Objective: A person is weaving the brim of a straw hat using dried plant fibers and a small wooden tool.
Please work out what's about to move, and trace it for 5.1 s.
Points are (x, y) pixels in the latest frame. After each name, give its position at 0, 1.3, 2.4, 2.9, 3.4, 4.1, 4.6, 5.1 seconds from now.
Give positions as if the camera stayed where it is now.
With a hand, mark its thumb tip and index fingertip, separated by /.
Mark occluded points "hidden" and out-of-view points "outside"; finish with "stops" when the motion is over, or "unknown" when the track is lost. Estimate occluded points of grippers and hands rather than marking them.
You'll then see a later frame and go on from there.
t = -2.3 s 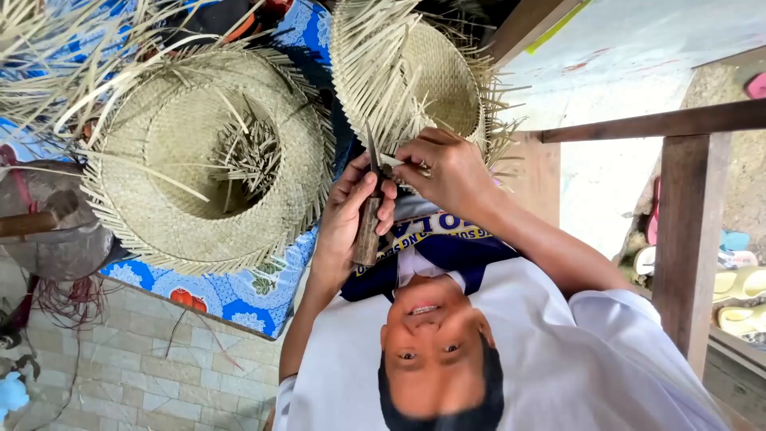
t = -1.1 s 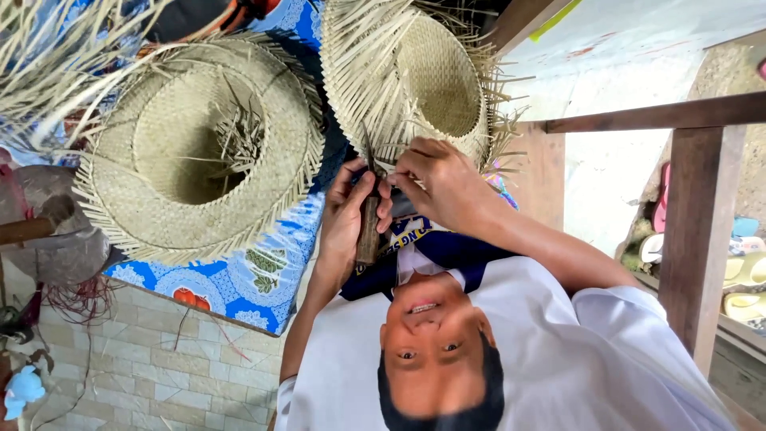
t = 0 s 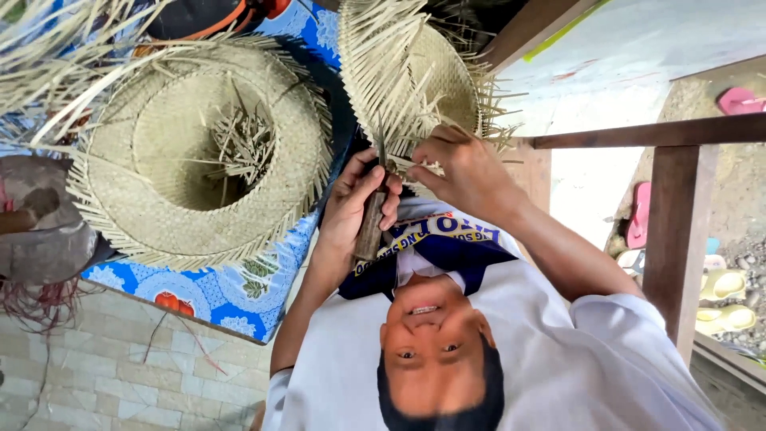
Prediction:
wooden-handled knife: (376, 201) (372, 211) (375, 197) (378, 197) (381, 197) (371, 233) (378, 241) (387, 200)
straw hat with long loose fibers: (413, 79) (410, 63) (414, 75) (414, 74) (417, 74) (414, 95) (416, 100) (414, 106)
short-fringed straw hat holding trimmings: (203, 148) (203, 148) (203, 148) (203, 148) (203, 148) (203, 148) (208, 156) (215, 211)
left hand: (380, 171)/(381, 158) (372, 173)/(371, 158) (378, 169)/(384, 146) (382, 174)/(389, 150) (386, 173)/(390, 154) (378, 160)/(380, 141) (381, 185)/(380, 163) (386, 198)/(384, 175)
right hand: (409, 168)/(418, 162) (376, 157)/(372, 163) (403, 165)/(403, 155) (405, 160)/(404, 152) (407, 161)/(407, 155) (223, 201)/(227, 201) (285, 249)/(233, 216) (267, 299)/(212, 285)

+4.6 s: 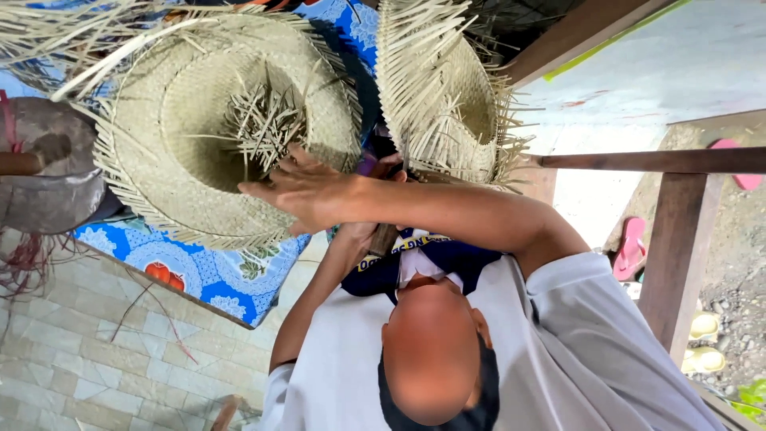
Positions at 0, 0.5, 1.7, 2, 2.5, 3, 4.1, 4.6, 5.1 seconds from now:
wooden-handled knife: (385, 235) (397, 197) (398, 197) (396, 194) (394, 198) (393, 199) (389, 217) (395, 210) (400, 203)
straw hat with long loose fibers: (440, 101) (436, 107) (446, 83) (448, 80) (445, 82) (444, 82) (432, 89) (442, 101) (441, 107)
short-fringed straw hat holding trimmings: (230, 127) (230, 182) (239, 179) stops
left hand: (396, 179)/(397, 158) (397, 195)/(398, 172) (403, 171)/(412, 152) (400, 166)/(409, 144) (401, 168)/(407, 155) (401, 168)/(405, 158) (390, 177)/(387, 165) (398, 178)/(398, 169) (408, 166)/(406, 163)
right hand: (296, 228)/(248, 189) (274, 274)/(222, 253) (425, 156)/(430, 143) (431, 156)/(428, 149) (423, 165)/(427, 159) (421, 167)/(425, 161) (408, 203)/(415, 203) (337, 268)/(336, 271) (473, 346)/(465, 350)

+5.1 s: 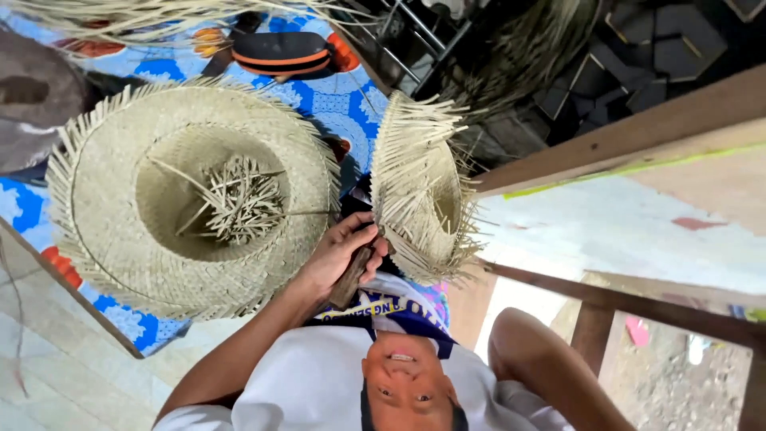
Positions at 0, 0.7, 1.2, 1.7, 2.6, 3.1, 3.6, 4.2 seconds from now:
wooden-handled knife: (358, 261) (370, 262) (380, 247) (372, 250) (361, 246) (346, 282) (370, 255) (368, 257)
straw hat with long loose fibers: (419, 189) (432, 192) (440, 180) (431, 175) (418, 176) (423, 174) (429, 167) (427, 166)
left hand: (376, 229)/(374, 227) (388, 231)/(389, 229) (397, 219)/(405, 207) (389, 226)/(396, 215) (373, 218)/(374, 209) (367, 216)/(371, 209) (387, 228)/(394, 213) (382, 232)/(392, 222)
right hand: outside (377, 390)/(375, 393) (426, 238)/(432, 229) (408, 228)/(414, 229) (435, 228)/(440, 225) (323, 220)/(307, 198) (407, 233)/(412, 228) (405, 230)/(409, 231)

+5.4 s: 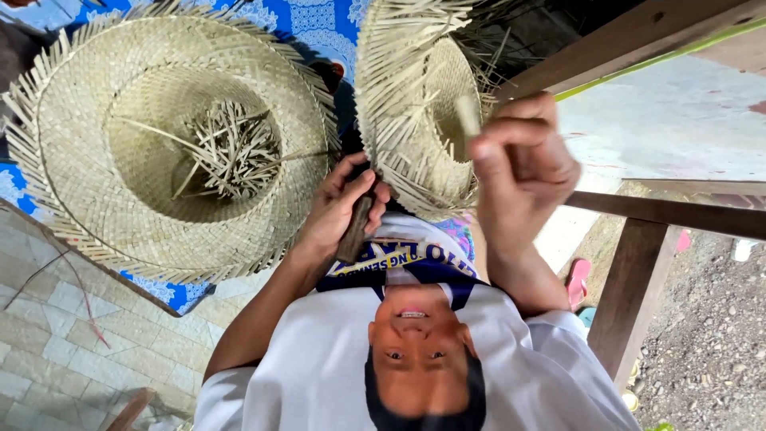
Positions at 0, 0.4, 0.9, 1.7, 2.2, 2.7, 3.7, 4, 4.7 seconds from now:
wooden-handled knife: (360, 211) (352, 235) (376, 203) (375, 208) (378, 210) (374, 214) (366, 205) stops
straw hat with long loose fibers: (419, 108) (424, 91) (434, 87) stops
left hand: (371, 173)/(373, 159) (375, 169)/(380, 154) (389, 173)/(395, 152) (386, 178)/(398, 159) (390, 181)/(399, 162) (386, 184)/(389, 168) (379, 174)/(390, 160) (385, 176)/(396, 157) (381, 180)/(387, 165)
right hand: (473, 141)/(478, 143) (327, 173)/(319, 152) (412, 171)/(414, 167) (415, 165)/(418, 165) (412, 170)/(418, 169) (404, 178)/(409, 180) (416, 167)/(421, 167) (418, 177)/(420, 176) (413, 177)/(416, 177)

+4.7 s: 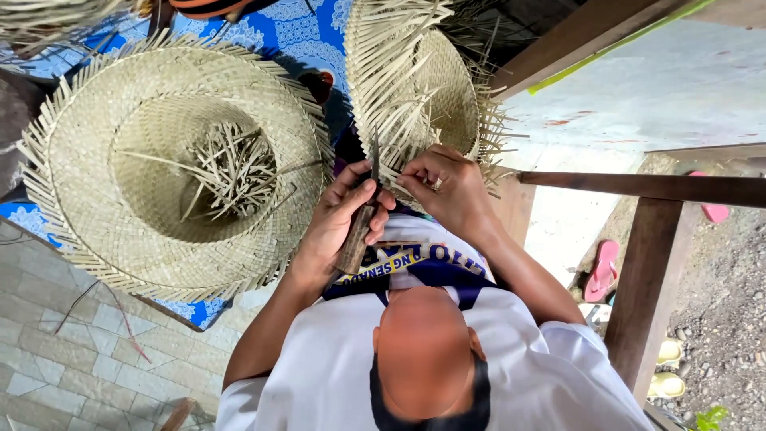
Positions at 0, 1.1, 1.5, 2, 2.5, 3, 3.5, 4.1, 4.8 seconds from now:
wooden-handled knife: (365, 213) (354, 245) (360, 212) (367, 213) (368, 212) (367, 212) (364, 214) (371, 216) (370, 219)
left hand: (372, 184)/(378, 169) (371, 180)/(372, 200) (367, 179)/(377, 161) (373, 186)/(379, 170) (374, 183)/(382, 168) (373, 179)/(374, 165) (369, 184)/(376, 168) stops
right hand: (404, 177)/(406, 177) (251, 191)/(240, 174) (404, 161)/(410, 165) (403, 174)/(409, 179) (406, 176)/(410, 181) (397, 177)/(400, 181) (411, 171)/(413, 166) (403, 185)/(406, 177) (390, 186)/(391, 195)

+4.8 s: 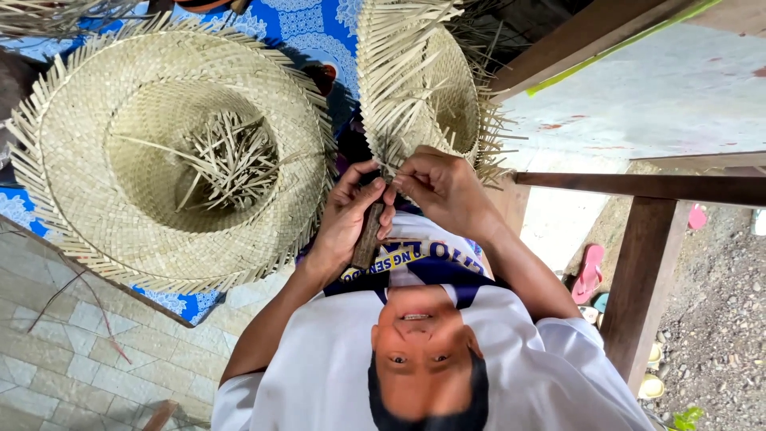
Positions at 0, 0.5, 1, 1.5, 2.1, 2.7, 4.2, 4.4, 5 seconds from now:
left hand: (382, 182)/(382, 166) (382, 181)/(381, 166) (382, 187)/(381, 200) (383, 180)/(389, 163) (386, 186)/(392, 168) (390, 187)/(391, 171) (388, 189)/(394, 171) (389, 189)/(394, 171) (376, 179)/(378, 171)
right hand: (397, 180)/(398, 189) (404, 132)/(422, 152) (296, 160)/(285, 127) (417, 182)/(420, 174) (415, 174)/(422, 174) (403, 185)/(409, 187) (412, 183)/(414, 180) (414, 183)/(415, 180) (396, 170)/(385, 157)

